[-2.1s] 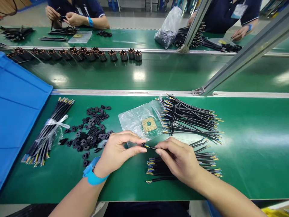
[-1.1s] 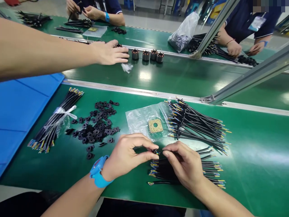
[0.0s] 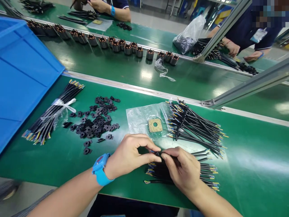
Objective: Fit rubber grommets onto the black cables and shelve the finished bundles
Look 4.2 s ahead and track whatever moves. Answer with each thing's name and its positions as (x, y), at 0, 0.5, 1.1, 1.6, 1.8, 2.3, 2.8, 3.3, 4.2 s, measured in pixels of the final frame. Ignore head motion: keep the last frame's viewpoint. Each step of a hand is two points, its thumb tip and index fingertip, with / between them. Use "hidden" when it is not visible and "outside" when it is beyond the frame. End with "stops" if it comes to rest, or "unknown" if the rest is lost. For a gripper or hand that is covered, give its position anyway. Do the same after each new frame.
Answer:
black cable with colored wire ends: (182, 159) (182, 160) (178, 159) (177, 159) (182, 160) (182, 162) (182, 165) (182, 164) (205, 153)
black rubber grommet: (158, 154) (158, 154) (158, 153) (160, 153) (163, 152) (164, 155) (165, 160) (165, 158) (176, 144)
left hand: (161, 158)/(160, 153) (163, 158)/(160, 153) (162, 157)/(162, 151) (163, 161)/(164, 151) (163, 162)/(166, 147) (163, 159)/(164, 152) (166, 169)/(166, 155) (161, 164)/(168, 154) (145, 148)/(144, 125)
right hand: (164, 152)/(164, 156) (163, 153)/(161, 160) (161, 154)/(160, 155) (161, 152)/(164, 164) (166, 151)/(167, 163) (167, 157)/(166, 159) (171, 160)/(167, 157) (174, 163)/(169, 156) (189, 154)/(181, 149)

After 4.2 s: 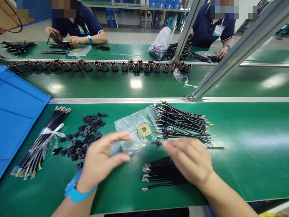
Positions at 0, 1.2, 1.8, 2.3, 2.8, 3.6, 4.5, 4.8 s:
black cable with colored wire ends: hidden (171, 148) (172, 144) (170, 144) (163, 149) (167, 148) (162, 157) (168, 154)
black rubber grommet: hidden (109, 127) (120, 130) (128, 133) (132, 140) (141, 146) (147, 158) (153, 151)
left hand: (127, 155)/(125, 134) (109, 129)/(109, 127) (120, 133)/(119, 129) (129, 134)/(128, 132) (134, 140)/(133, 138) (140, 148)/(139, 144) (148, 161)/(149, 154) (112, 141)/(109, 127)
right hand: (170, 150)/(163, 147) (157, 148)/(158, 150) (155, 138)/(151, 137) (160, 138)/(151, 131) (159, 150)/(148, 142) (160, 152)/(147, 146) (149, 157)/(147, 161) (157, 151)/(153, 152)

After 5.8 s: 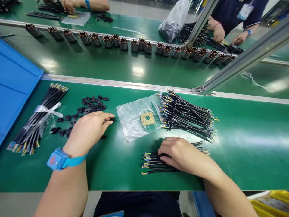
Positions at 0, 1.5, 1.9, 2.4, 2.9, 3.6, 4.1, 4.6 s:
black cable with colored wire ends: (174, 154) (173, 140) (173, 141) (174, 142) (171, 143) (170, 151) (168, 152) (187, 131)
black rubber grommet: (111, 119) (139, 122) (140, 123) (142, 125) (147, 137) (149, 146) (151, 149) (167, 127)
left hand: (112, 121)/(113, 119) (140, 124)/(134, 127) (140, 126)/(136, 128) (139, 129)/(138, 130) (148, 140)/(137, 132) (150, 152)/(145, 137) (154, 155)/(157, 129) (102, 137)/(103, 130)
right hand: (162, 156)/(161, 157) (163, 133)/(156, 127) (166, 138)/(155, 130) (166, 137)/(157, 131) (163, 143)/(158, 138) (155, 148)/(151, 151) (154, 150)/(152, 156) (171, 131)/(170, 127)

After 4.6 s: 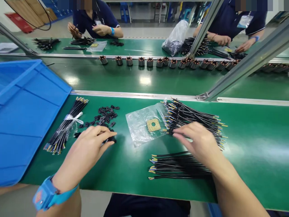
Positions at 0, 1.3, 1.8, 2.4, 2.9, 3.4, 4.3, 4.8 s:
black cable with colored wire ends: (192, 136) (188, 144) stops
black rubber grommet: (172, 132) hidden hidden hidden hidden hidden hidden (169, 140)
black cable with colored wire ends: hidden (183, 141) (176, 142) (186, 146) (179, 146) (184, 143) (179, 151) (198, 135)
black rubber grommet: hidden (110, 140) (125, 133) (150, 122) (146, 124) (155, 133) (160, 146) (178, 128)
left hand: (114, 140)/(115, 135) (111, 142)/(111, 140) unknown
right hand: (175, 136)/(174, 132) (170, 134)/(164, 131) (165, 134)/(158, 127) (174, 139)/(165, 130) (171, 140)/(161, 133) (172, 140)/(166, 134) (166, 146)/(164, 148) (181, 131)/(177, 130)

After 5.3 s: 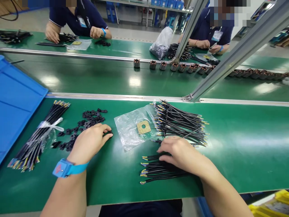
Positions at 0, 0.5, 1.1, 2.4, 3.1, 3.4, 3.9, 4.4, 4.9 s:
black cable with colored wire ends: hidden hidden hidden (176, 154) (170, 144) (170, 145) (168, 146) (164, 145) (164, 145)
black rubber grommet: (109, 132) (112, 131) (115, 124) (114, 122) (116, 123) (118, 122) (128, 126) (134, 132) (134, 135)
left hand: (110, 133)/(109, 132) (114, 132)/(115, 132) (115, 127)/(112, 128) (118, 123)/(117, 119) (118, 123)/(119, 119) (119, 123)/(118, 116) (129, 127)/(129, 122) (134, 131)/(134, 127) (136, 137)/(134, 131)
right hand: (160, 154)/(160, 152) (159, 146)/(156, 144) (172, 129)/(172, 129) (161, 152)/(160, 153) (158, 134)/(153, 132) (158, 137)/(154, 135) (156, 136)/(153, 136) (155, 139)/(148, 138) (155, 140)/(148, 140)

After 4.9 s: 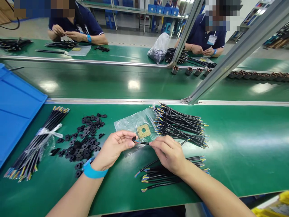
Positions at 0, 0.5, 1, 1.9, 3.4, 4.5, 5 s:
black cable with colored wire ends: (165, 149) (166, 152) (164, 157) (217, 129) hidden hidden hidden
black rubber grommet: (134, 140) (141, 148) (145, 154) (231, 129) hidden hidden hidden
black cable with colored wire ends: (162, 158) (165, 167) (163, 173) (180, 174) (174, 156) (171, 145) (168, 151)
black rubber grommet: hidden hidden hidden hidden (117, 130) (130, 132) (136, 139)
left hand: (137, 142)/(135, 135) (144, 151)/(142, 136) (147, 158)/(149, 141) (147, 169)/(147, 168) (116, 132)/(117, 134) (131, 135)/(128, 124) (137, 139)/(136, 127)
right hand: (156, 144)/(149, 145) (151, 150)/(148, 147) (149, 154)/(146, 156) (214, 132)/(216, 128) (164, 157)/(157, 154) (157, 139)/(150, 133) (157, 145)/(150, 142)

